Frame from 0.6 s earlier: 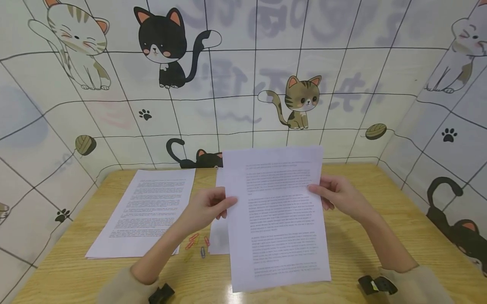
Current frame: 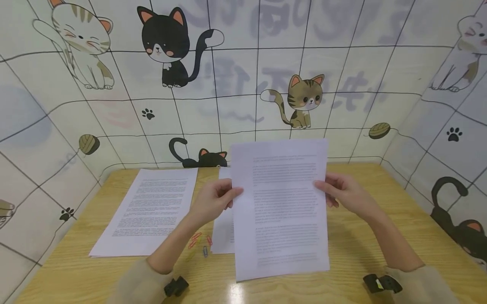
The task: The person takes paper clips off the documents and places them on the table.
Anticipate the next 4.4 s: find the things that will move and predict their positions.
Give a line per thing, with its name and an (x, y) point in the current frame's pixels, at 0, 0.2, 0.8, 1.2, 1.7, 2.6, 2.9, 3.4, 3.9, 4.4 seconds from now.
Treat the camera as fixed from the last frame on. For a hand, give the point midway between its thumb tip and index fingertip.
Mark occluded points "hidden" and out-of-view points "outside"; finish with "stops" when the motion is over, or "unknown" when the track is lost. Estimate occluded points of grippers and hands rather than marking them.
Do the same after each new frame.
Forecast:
stack of printed white pages: (281, 209) (284, 206) (296, 193) (305, 189) (317, 186) (330, 189) (332, 191) (341, 199) (345, 202) (348, 204)
left hand: (241, 196) (244, 194) (259, 186) (264, 191) (278, 186) (295, 189) (299, 192) (307, 199) (309, 202) (315, 205)
right hand: (317, 184) (320, 183) (333, 181) (340, 178) (352, 173) (362, 175) (364, 178) (367, 182) (370, 186) (377, 189)

